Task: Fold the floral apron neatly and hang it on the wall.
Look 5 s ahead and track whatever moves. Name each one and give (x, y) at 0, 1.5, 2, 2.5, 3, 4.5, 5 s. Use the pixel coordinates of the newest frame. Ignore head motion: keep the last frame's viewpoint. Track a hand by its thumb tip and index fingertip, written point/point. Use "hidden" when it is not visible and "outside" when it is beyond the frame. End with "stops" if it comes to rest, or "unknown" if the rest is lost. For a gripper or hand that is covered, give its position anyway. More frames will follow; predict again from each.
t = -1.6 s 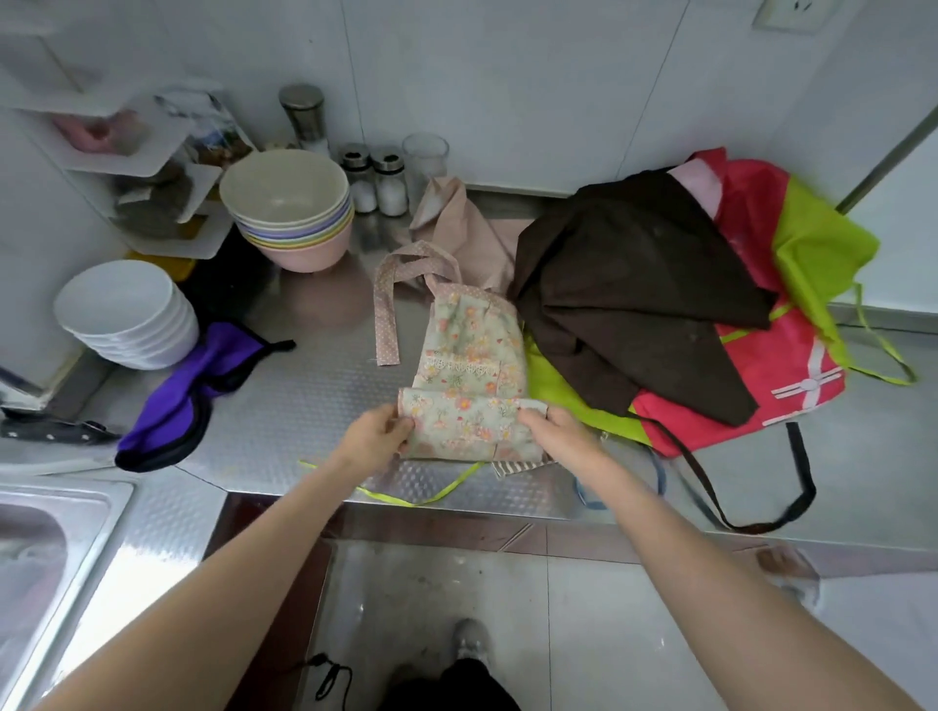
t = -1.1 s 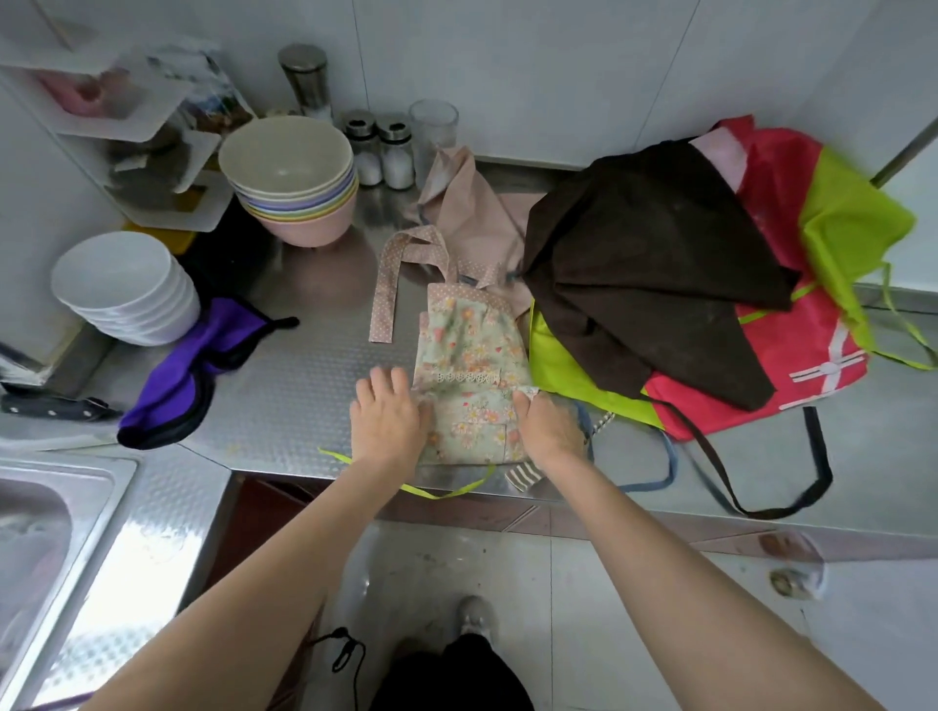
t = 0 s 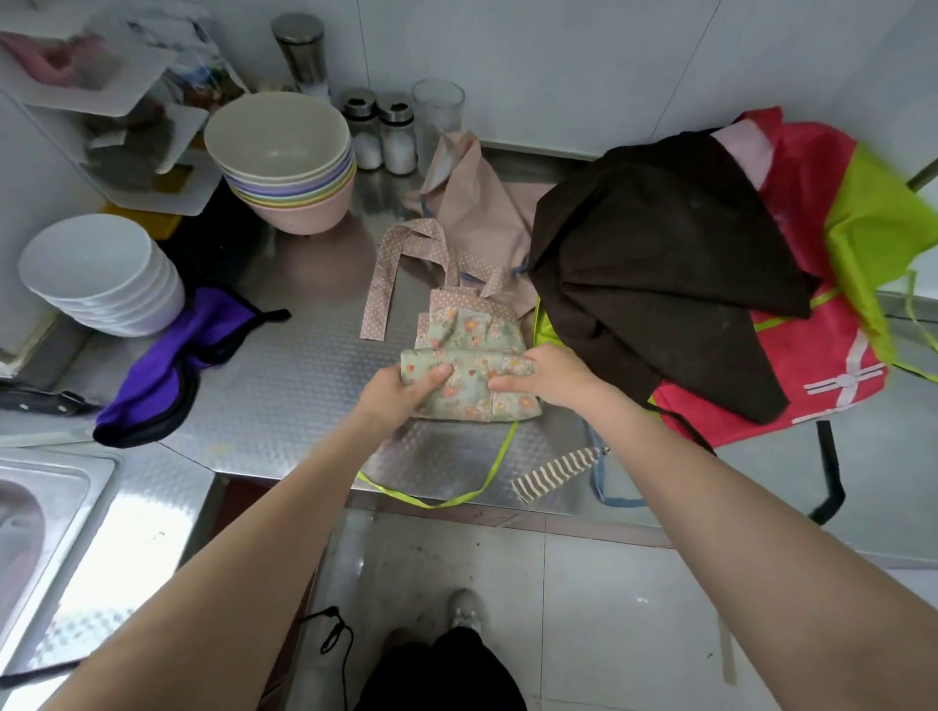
floral apron: (469, 367) (456, 400) (459, 390) (467, 384) (476, 382) (460, 440) (498, 320)
left hand: (449, 371)/(440, 380) (459, 394)/(459, 360) (453, 359)/(448, 336) (457, 383)/(448, 355) (464, 386)/(454, 360) (447, 434)/(435, 407) (431, 282)/(467, 291)
right hand: (479, 385)/(516, 391) (486, 394)/(496, 378) (485, 351)/(490, 333) (450, 324)/(469, 336) (461, 202)/(455, 223) (443, 426)/(470, 409) (531, 340)/(505, 297)

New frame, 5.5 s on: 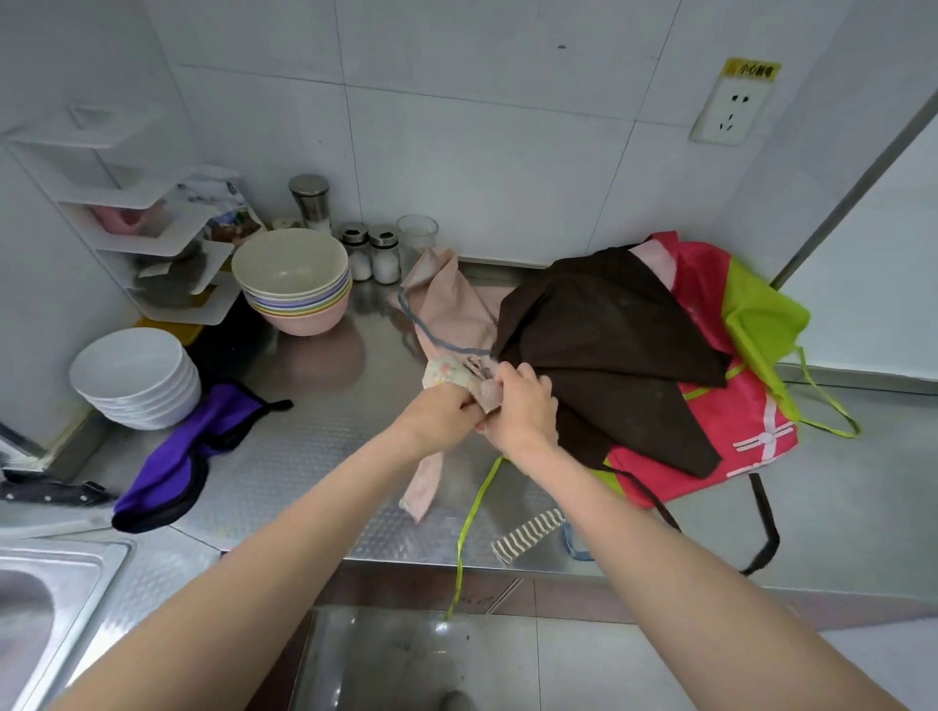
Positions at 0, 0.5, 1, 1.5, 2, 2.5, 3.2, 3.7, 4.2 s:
floral apron: (469, 381) (444, 477) (454, 463) (479, 448) (472, 452) (465, 454) (471, 442) (477, 442) (471, 449)
left hand: (475, 401)/(479, 423) (471, 413)/(478, 438) (481, 396)/(495, 423) (496, 386)/(502, 386) (464, 412)/(471, 415) (464, 410)/(463, 419) (456, 391)/(449, 396) (447, 400)/(435, 420) (475, 377)/(462, 389)
right hand: (480, 412)/(492, 381) (441, 464)/(459, 461) (474, 417)/(465, 406) (490, 396)/(483, 387) (479, 429)/(472, 426) (471, 410)/(478, 383) (478, 381)/(477, 400) (486, 415)/(491, 431) (472, 405)/(462, 409)

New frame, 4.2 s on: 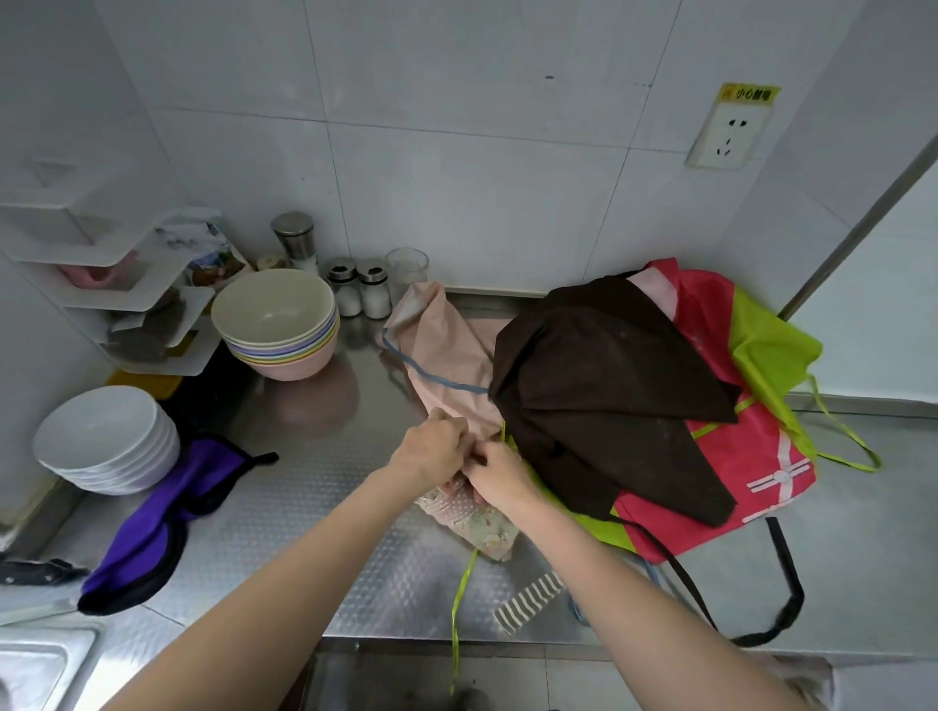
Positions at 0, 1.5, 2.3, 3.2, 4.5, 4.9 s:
floral apron: (466, 510) (477, 520) (476, 530) (492, 513) (457, 491) (461, 483)
left hand: (469, 431)/(455, 442) (454, 476)/(467, 476) (448, 482)/(460, 480) (471, 448)/(464, 459) (448, 444)/(448, 445) (459, 421)/(457, 430)
right hand: (466, 461)/(456, 465) (478, 462)/(463, 458) (466, 464)/(473, 482) (472, 446)/(470, 458) (469, 459)/(460, 461) (483, 452)/(497, 449)

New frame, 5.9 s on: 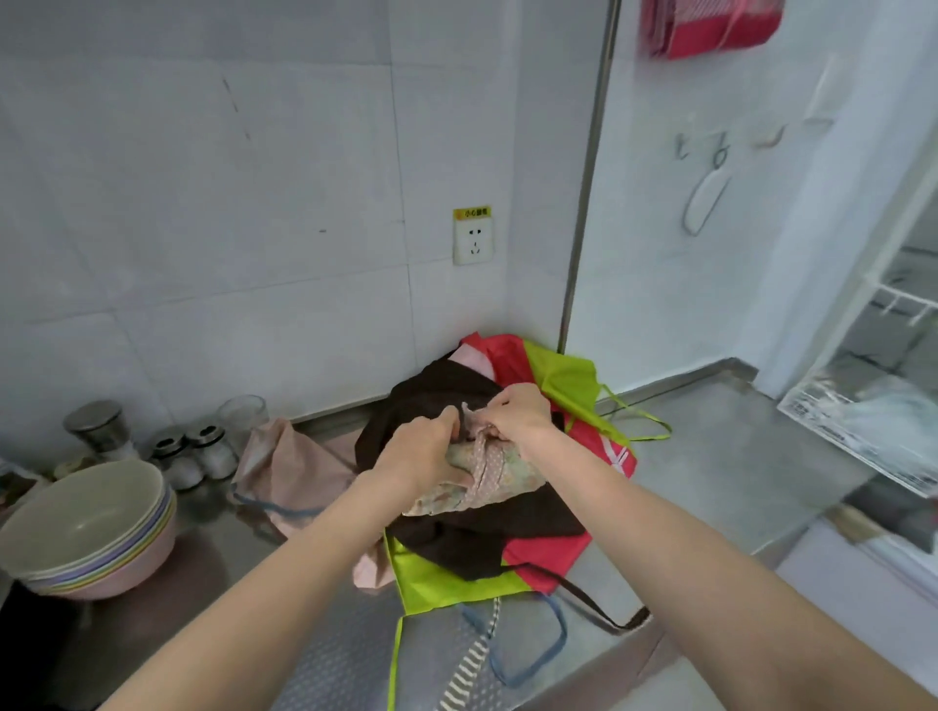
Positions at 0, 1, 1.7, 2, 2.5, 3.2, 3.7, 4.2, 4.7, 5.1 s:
floral apron: (481, 469) (698, 318) (714, 318) (708, 304) (730, 252) outside outside outside outside outside
left hand: (473, 478)/(452, 434) (693, 326)/(678, 270) (712, 314)/(684, 296) (705, 299)/(680, 281) (725, 235)/(714, 200) outside outside outside outside outside
right hand: (462, 411)/(481, 427) (685, 292)/(694, 279) (707, 269)/(719, 269) (706, 262)/(715, 265) (716, 216)/(735, 220) outside outside outside outside outside

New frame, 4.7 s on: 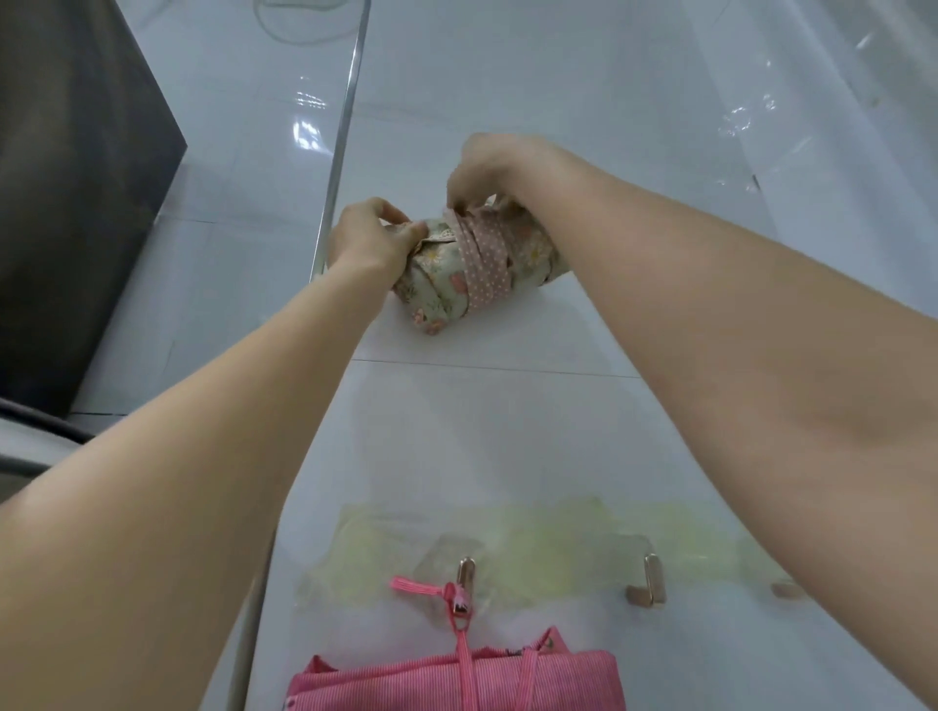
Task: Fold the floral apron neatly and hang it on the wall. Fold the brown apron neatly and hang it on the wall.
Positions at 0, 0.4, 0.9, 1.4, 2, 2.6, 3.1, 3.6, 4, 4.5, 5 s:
left hand: (429, 216)/(411, 221) (448, 194)/(428, 196) (445, 222)/(434, 200) (417, 241)/(428, 198) unknown
right hand: (461, 190)/(463, 181) (519, 205)/(514, 215) (527, 208)/(518, 215) (525, 200)/(528, 203) unknown

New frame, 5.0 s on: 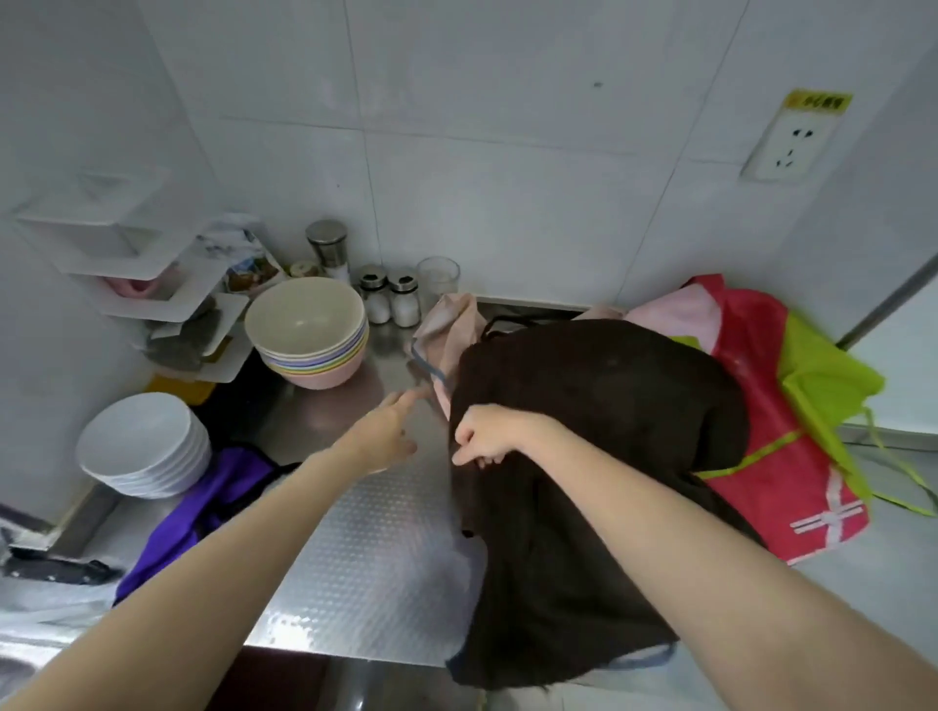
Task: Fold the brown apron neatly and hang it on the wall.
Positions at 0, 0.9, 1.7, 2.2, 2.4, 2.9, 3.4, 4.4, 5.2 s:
brown apron: (586, 484) (569, 437) outside (591, 251) (684, 150) (527, 171) (551, 167) (678, 163) (840, 221)
left hand: (414, 446)/(426, 387) (521, 93)/(517, 110) outside (562, 143)/(545, 125) outside outside outside (403, 92)/(409, 55) (576, 238)/(524, 225)
right hand: (459, 462)/(475, 465) (558, 228)/(562, 244) outside unknown

